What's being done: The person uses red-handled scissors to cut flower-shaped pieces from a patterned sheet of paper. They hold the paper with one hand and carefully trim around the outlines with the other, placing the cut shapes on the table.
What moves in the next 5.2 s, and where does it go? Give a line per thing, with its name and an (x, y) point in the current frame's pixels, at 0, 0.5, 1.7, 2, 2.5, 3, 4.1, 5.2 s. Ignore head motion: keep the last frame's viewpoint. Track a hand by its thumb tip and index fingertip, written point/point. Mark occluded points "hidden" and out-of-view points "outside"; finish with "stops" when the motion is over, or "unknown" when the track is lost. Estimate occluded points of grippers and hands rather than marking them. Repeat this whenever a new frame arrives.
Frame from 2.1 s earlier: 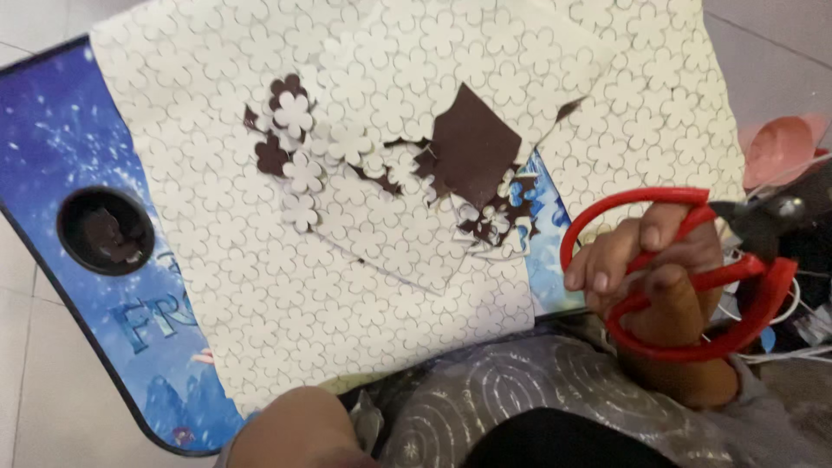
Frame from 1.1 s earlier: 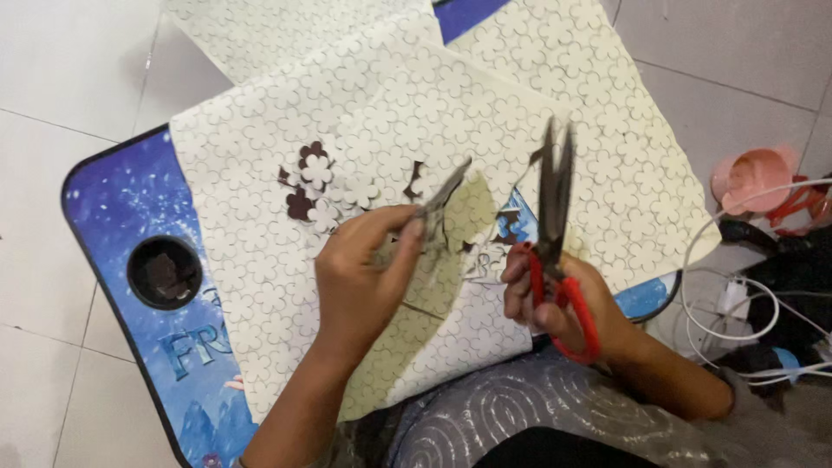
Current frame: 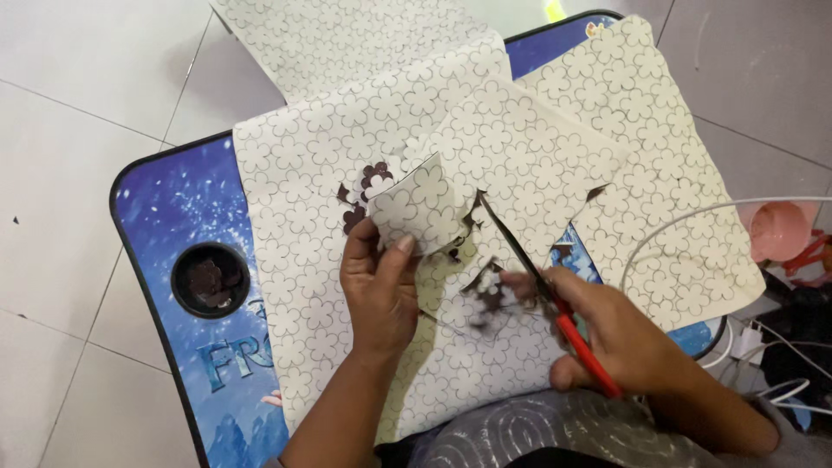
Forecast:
red-handled scissors: (546, 292) (529, 297) (509, 311) (509, 314) (502, 308) stops
small flower-patterned paper piece with brown back: (413, 208) (394, 191) (426, 230) (424, 235) (419, 241) (412, 240) (438, 221) (447, 228)
left hand: (403, 240)/(390, 211) (395, 231)/(371, 209) (451, 264)/(424, 244) (449, 267)/(424, 250) (453, 274)/(424, 247) (446, 273)/(422, 246) (431, 268)/(410, 254) (444, 275)/(425, 258)
right hand: (556, 365)/(520, 281) (549, 383)/(525, 307) (544, 397)/(487, 308) (538, 396)/(481, 315) (549, 382)/(482, 332) (549, 383)/(489, 342) (563, 383)/(511, 358) (559, 374)/(491, 349)

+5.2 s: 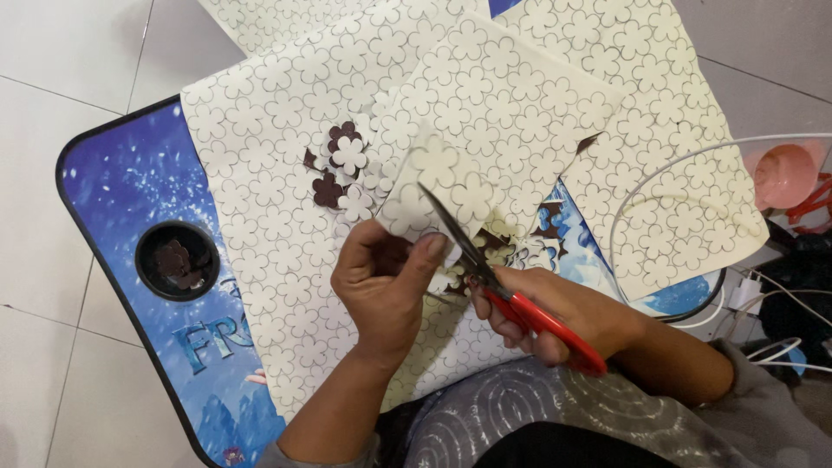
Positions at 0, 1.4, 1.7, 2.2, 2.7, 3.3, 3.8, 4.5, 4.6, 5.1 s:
small flower-patterned paper piece with brown back: (435, 192) (407, 226) (407, 229) (412, 231) (411, 221) (427, 216) (435, 209) (442, 191) (443, 191) (458, 198)
left hand: (433, 242)/(413, 225) (455, 246)/(445, 235) (453, 246)/(439, 236) (461, 251)/(445, 239) (440, 247)/(420, 222) (446, 248)/(428, 227) (445, 248)/(410, 211) (431, 242)/(387, 195) (441, 245)/(398, 201) (448, 250)/(413, 203)
right hand: (554, 339)/(485, 316) (547, 351)/(490, 305) (555, 337)/(477, 303) (563, 328)/(495, 310) (541, 330)/(504, 315) (573, 337)/(478, 304) (527, 332)/(499, 314) (535, 341)/(501, 313) (548, 342)/(493, 307) (566, 342)/(497, 310)

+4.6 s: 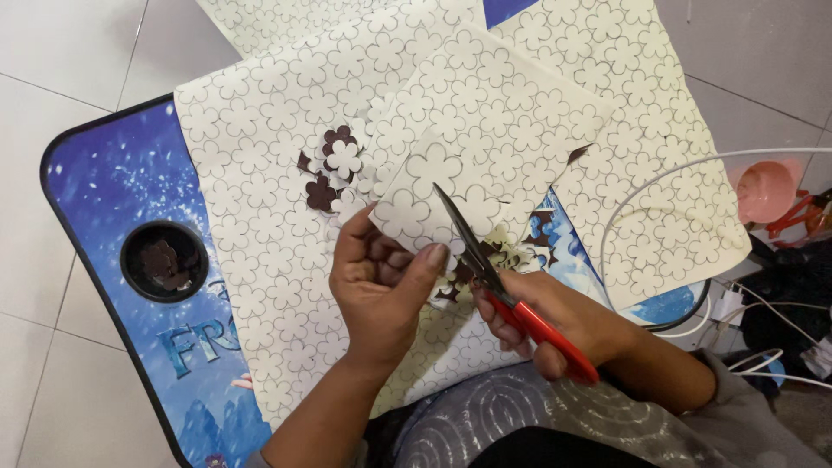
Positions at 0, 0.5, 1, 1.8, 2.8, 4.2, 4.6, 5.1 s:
small flower-patterned paper piece with brown back: (435, 198) (451, 205) (466, 215) (481, 228) (455, 213) (452, 215) (460, 214) (461, 215)
left hand: (433, 252)/(390, 207) (440, 256)/(406, 209) (429, 249)/(386, 200) (419, 241)/(375, 196) (460, 259)/(427, 214) (455, 252)/(435, 228) (460, 258)/(435, 222) (450, 256)/(418, 212)
right hand: (539, 349)/(484, 315) (557, 349)/(488, 317) (511, 356)/(507, 327) (520, 365)/(515, 330) (516, 327)/(489, 317) (560, 344)/(485, 310) (568, 342)/(488, 315) (545, 332)/(500, 323)

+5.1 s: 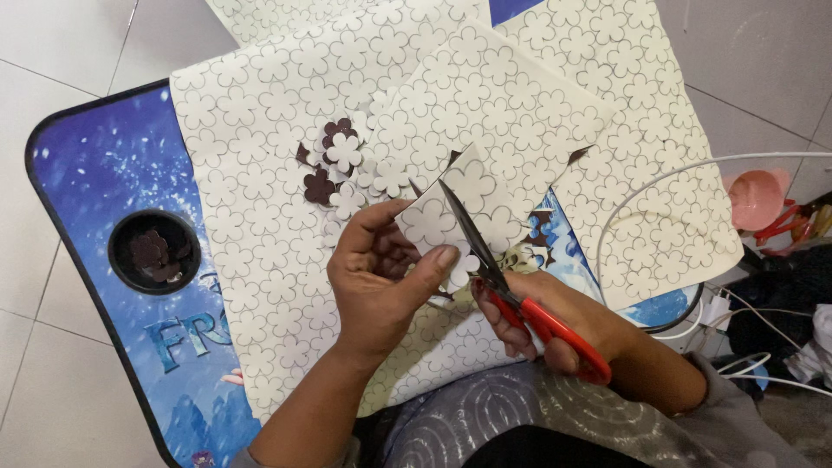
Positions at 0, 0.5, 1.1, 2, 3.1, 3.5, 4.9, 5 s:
small flower-patterned paper piece with brown back: (458, 212) (466, 224) (480, 226) (479, 240) (479, 242) (476, 247) stops
left hand: (445, 252)/(414, 208) (428, 247)/(393, 205) (448, 255)/(415, 207) (430, 248)/(390, 199) (445, 255)/(410, 199) (437, 251)/(398, 197) (443, 257)/(417, 217) (446, 260)/(421, 221)
right hand: (540, 330)/(493, 321) (549, 346)/(513, 332) (536, 342)/(487, 316) (538, 350)/(508, 329) (545, 348)/(494, 321) (510, 342)/(510, 330) (569, 358)/(480, 324) (562, 355)/(479, 323)

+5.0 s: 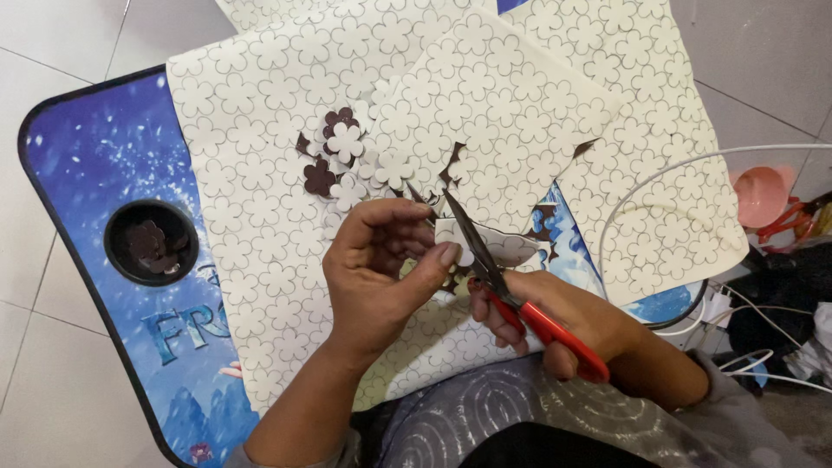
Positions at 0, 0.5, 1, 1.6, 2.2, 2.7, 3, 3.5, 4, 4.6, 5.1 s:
red-handled scissors: (498, 282) (504, 273) (511, 275) (507, 276) (504, 276) (502, 279) (502, 279) (501, 282) (497, 286) (501, 265) (504, 266)
small flower-patterned paper piece with brown back: (484, 244) (497, 214) (486, 208) (496, 215) (493, 220) (491, 231) (493, 234) (489, 239) (477, 249) (473, 227) (471, 232)
left hand: (448, 253)/(424, 213) (451, 254)/(440, 242) (465, 263)/(450, 251) (462, 259)/(448, 234) (457, 260)/(442, 228) (448, 255)/(432, 223) (453, 257)/(439, 230) (442, 251)/(425, 220) (423, 240)/(401, 209) (462, 250)/(441, 216) (457, 249)/(439, 209)
right hand: (565, 351)/(480, 317) (556, 337)/(478, 309) (529, 333)/(495, 308) (570, 354)/(472, 295) (572, 344)/(496, 316) (576, 353)/(483, 306) (577, 358)/(473, 298) (537, 341)/(504, 318) (511, 342)/(516, 324) (567, 339)/(474, 289) (570, 332)/(497, 308)

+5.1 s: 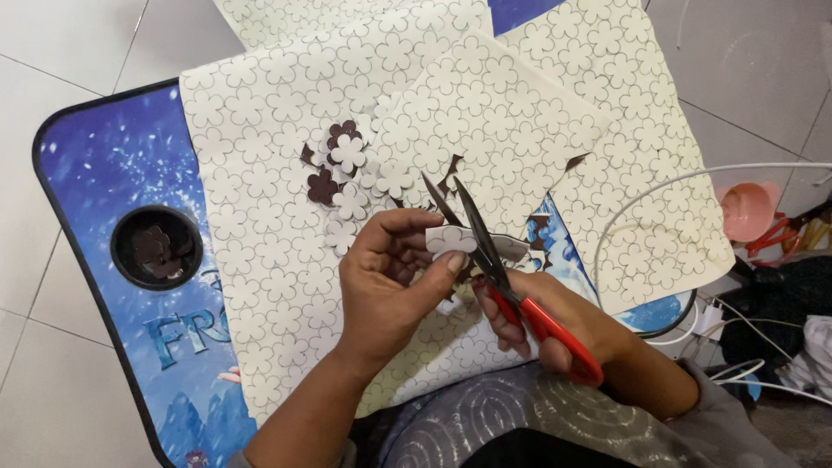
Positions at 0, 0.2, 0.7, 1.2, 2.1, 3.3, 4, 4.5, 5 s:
red-handled scissors: (499, 277) (498, 278) (492, 284) (493, 282) (489, 294) (504, 285) (500, 278) stops
small flower-patterned paper piece with brown back: (468, 243) (466, 243) (448, 240) (445, 243) (435, 235) (478, 242) (478, 239) (474, 242) (475, 248)
left hand: (454, 260)/(437, 221) (449, 257)/(433, 219) (438, 251)/(416, 228) (444, 258)/(422, 230) (428, 246)/(398, 218) (467, 266)/(448, 257) (471, 271)/(447, 271) (458, 256)/(441, 236) (456, 260)/(442, 236)
right hand: (563, 340)/(493, 318) (560, 342)/(498, 322) (540, 350)/(485, 324) (559, 346)/(486, 324) (550, 363)/(509, 333) (559, 354)/(478, 313) (542, 356)/(484, 313) (556, 345)/(479, 313) (568, 340)/(489, 318)

